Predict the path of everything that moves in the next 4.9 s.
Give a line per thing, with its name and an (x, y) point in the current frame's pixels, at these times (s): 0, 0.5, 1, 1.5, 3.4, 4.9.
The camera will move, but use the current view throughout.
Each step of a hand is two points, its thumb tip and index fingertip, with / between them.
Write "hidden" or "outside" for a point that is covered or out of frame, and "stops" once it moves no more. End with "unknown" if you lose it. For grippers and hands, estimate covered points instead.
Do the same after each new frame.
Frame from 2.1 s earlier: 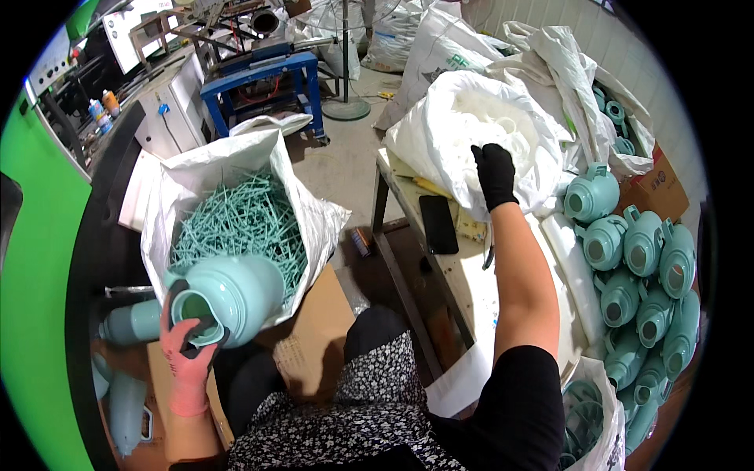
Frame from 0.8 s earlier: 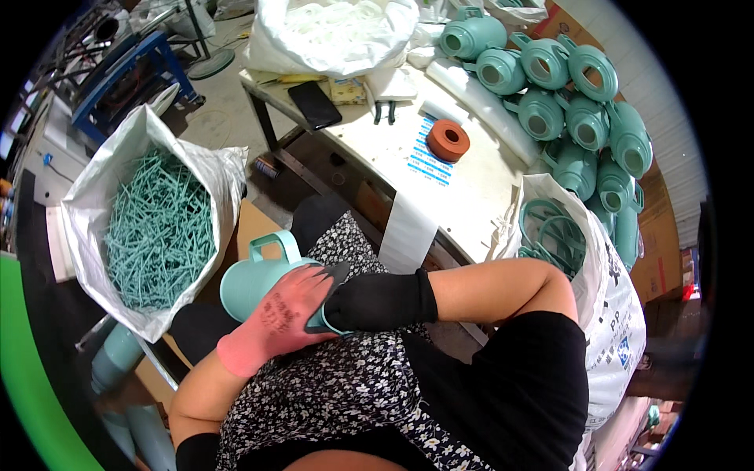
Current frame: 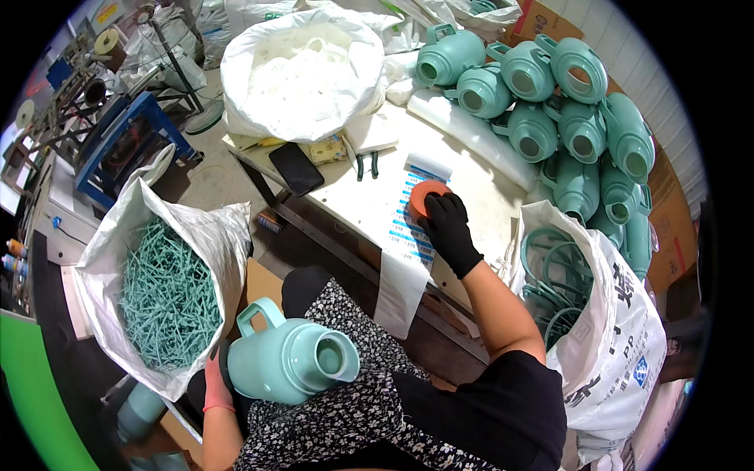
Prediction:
teal plastic thermos shell: (289, 360) (199, 352) (216, 347) (214, 355) (235, 361) (257, 388)
orange-red cylindrical weight: (429, 199) (432, 150) (430, 156) stops
strip of blue and white labels: (410, 233) (420, 229) (424, 209) (425, 210) (421, 221) (421, 221)
left hand: (235, 351)/(235, 343) (114, 323)/(117, 313) (134, 295)/(136, 286) (129, 316)/(130, 305) (192, 378)/(149, 323) (257, 464)/(214, 427)
right hand: (423, 218)/(427, 198) (422, 163)/(426, 150) (405, 251)/(408, 234) (412, 244)/(415, 232) (486, 220)/(484, 222) (225, 309)/(218, 305)

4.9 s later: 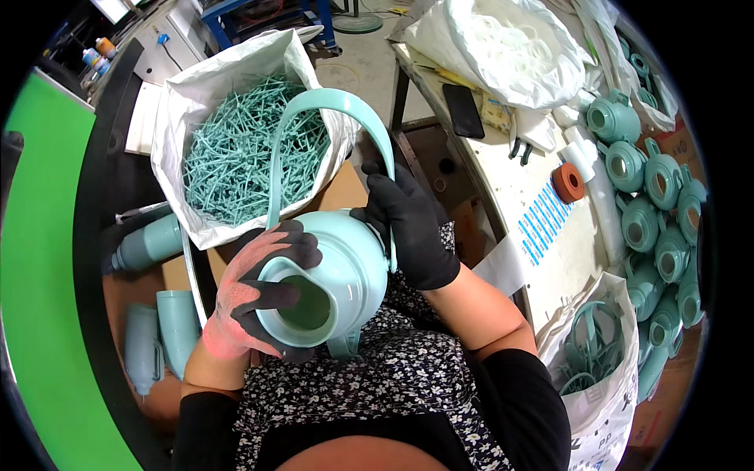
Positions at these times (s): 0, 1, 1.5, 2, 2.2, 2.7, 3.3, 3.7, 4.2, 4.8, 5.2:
teal plastic thermos shell: (326, 278) (351, 263) (366, 225) (623, 84) (662, 116) (642, 120) stops
teal plastic thermos shell: (179, 332) (179, 332) (179, 332) (179, 332) (179, 332) (179, 332) (169, 326) (162, 319) (149, 192) (168, 181) (189, 162)
teal arched carrying handle: (333, 100) (340, 119) (307, 224) hidden hidden hidden hidden hidden hidden hidden hidden
left hand: (313, 362)/(298, 295) (311, 187)/(303, 161) (278, 212)/(300, 201) (254, 181)/(259, 155) (248, 196)/(251, 177) (210, 281)/(205, 275) (198, 298)/(190, 290) (187, 320)/(180, 310) (99, 232)/(93, 209) (136, 236)/(116, 219) (146, 216)/(134, 192)
right hand: (374, 180)/(359, 173) (371, 308)/(388, 235) (418, 264)/(464, 179) (627, 156)/(628, 149) (654, 123)/(658, 149) (624, 116)/(629, 115) (412, 197)/(408, 186) (381, 229)/(374, 217) (345, 112)/(339, 84) (351, 118)/(347, 85) (395, 102)/(401, 75)

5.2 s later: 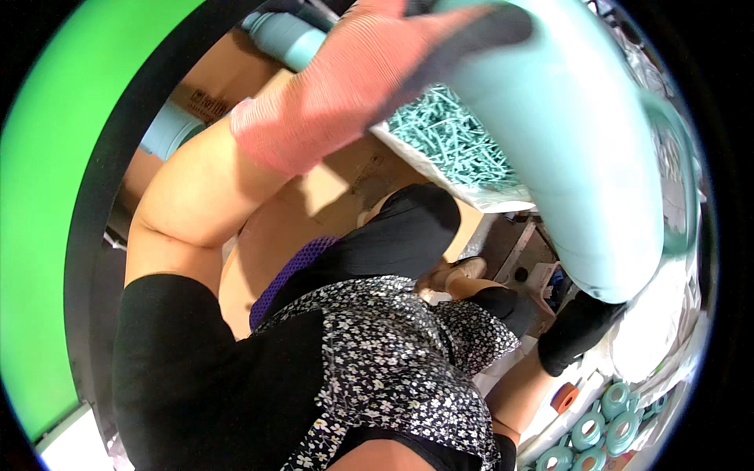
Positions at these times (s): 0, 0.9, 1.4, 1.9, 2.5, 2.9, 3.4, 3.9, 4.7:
teal plastic thermos shell: (577, 147) (603, 421) (626, 462) (660, 297) (621, 300) hidden (581, 415) (551, 396) (500, 340)
white plastic ring: hidden hidden hidden hidden hidden (566, 333) (529, 357) hidden hidden
white sack of white rings: (650, 324) (650, 324) (650, 324) (646, 302) stops
left hand: (475, 76)/(510, 50) (457, 316)/(514, 262) (500, 342)/(562, 286) (499, 158)/(542, 113) (470, 181)/(500, 128) (472, 327)/(554, 274) (474, 350)/(552, 305) (448, 372)/(502, 351) (447, 228)/(448, 226)
right hand: (616, 291)/(631, 281) (502, 348)/(521, 339) (508, 356)/(531, 340) (613, 327)/(613, 326) (617, 337)/(617, 339) (570, 325)/(592, 313) (504, 371)/(525, 361) (457, 387)/(461, 376) (572, 336)/(590, 334)

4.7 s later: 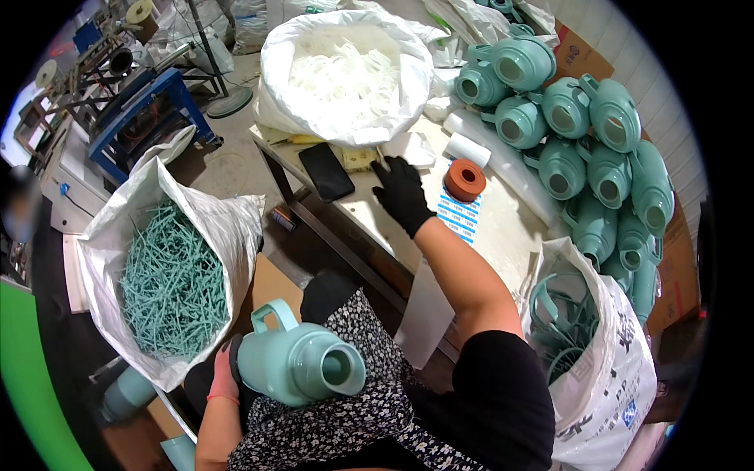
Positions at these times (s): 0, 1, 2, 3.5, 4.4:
teal plastic thermos shell: (295, 364) (286, 367) (293, 360) (296, 356) (201, 356)
white sack of white rings: (344, 77) (340, 85) (343, 80) (341, 97) (338, 101)
black smartphone: (326, 172) (326, 172) (326, 167) hidden (379, 182)
folded white cloth: (410, 150) (437, 129) stops
left hand: (248, 348)/(249, 343) (245, 354)/(243, 350) (246, 349)/(247, 339) (245, 345)/(246, 332) (102, 320)/(111, 302)
right hand: (377, 192)/(375, 167) (397, 144)/(404, 129) (329, 196)/(326, 180) (346, 185)/(337, 160) (459, 234)/(461, 225)

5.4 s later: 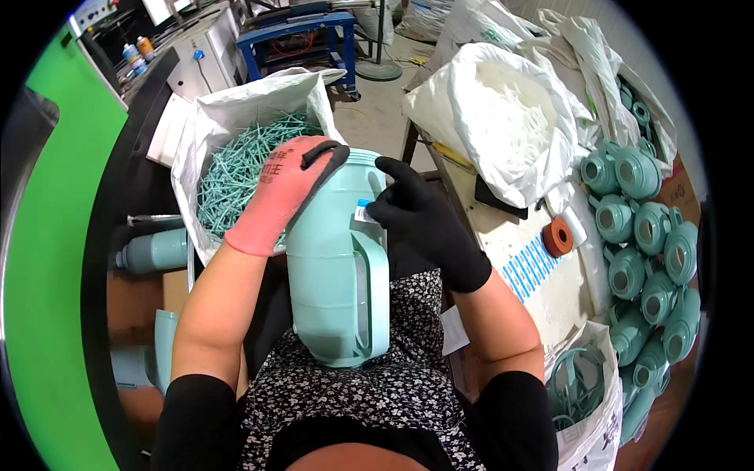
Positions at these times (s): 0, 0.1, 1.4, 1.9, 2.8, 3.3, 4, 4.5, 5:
teal plastic thermos shell: (336, 261) (335, 263) (339, 277) (340, 277) (308, 299) (343, 299) (344, 298) (369, 252) hidden
teal arched carrying handle: hidden hidden hidden (542, 187) (347, 135) (334, 164) (341, 173) (313, 239) hidden
left hand: (336, 154)/(332, 146) (337, 156)/(333, 148) (295, 255)/(300, 221) (326, 284)/(303, 216) (282, 327)/(263, 284) (284, 256)/(271, 223) (314, 226)/(307, 202) (269, 241)/(284, 230) (302, 227)/(306, 201)
right hand: (376, 211)/(378, 167) (360, 216)/(369, 167) (573, 302)/(571, 301) (543, 262)/(542, 250) (362, 216)/(351, 218) (380, 238)/(361, 239) (358, 328)/(372, 276) (442, 265)/(467, 218) unknown

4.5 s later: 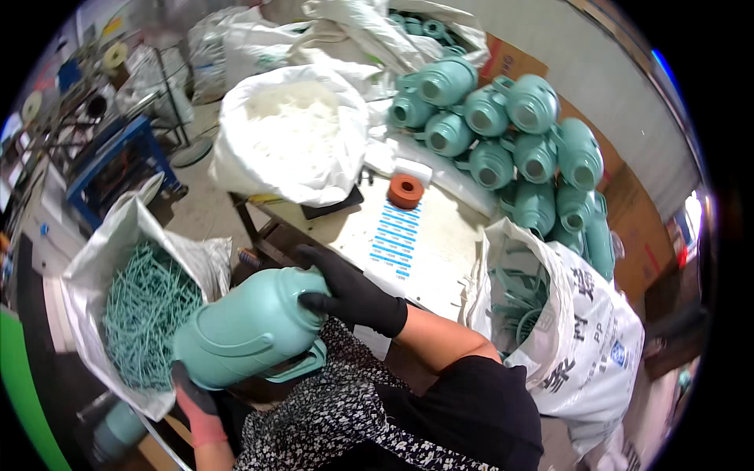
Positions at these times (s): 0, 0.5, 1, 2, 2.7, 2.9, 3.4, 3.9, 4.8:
teal plastic thermos shell: (250, 327) (604, 131) (614, 239) (622, 239) (627, 217) (616, 238) (626, 210) (610, 226) (611, 221)
left hand: (177, 364)/(184, 348) (185, 342)/(177, 318) (194, 358)/(180, 335) (173, 360)/(166, 343) (164, 328)/(165, 315) (168, 332)/(168, 319) (171, 335)/(171, 321) (175, 347)/(169, 332) (189, 430)/(185, 421)
right hand: (306, 301)/(303, 248) (625, 185)/(616, 173) (623, 262)/(624, 274) (628, 262)/(637, 267) (628, 260)/(640, 262) (628, 268)/(623, 268) (630, 253)/(637, 255) (616, 255)/(616, 258) (581, 173)/(586, 161)

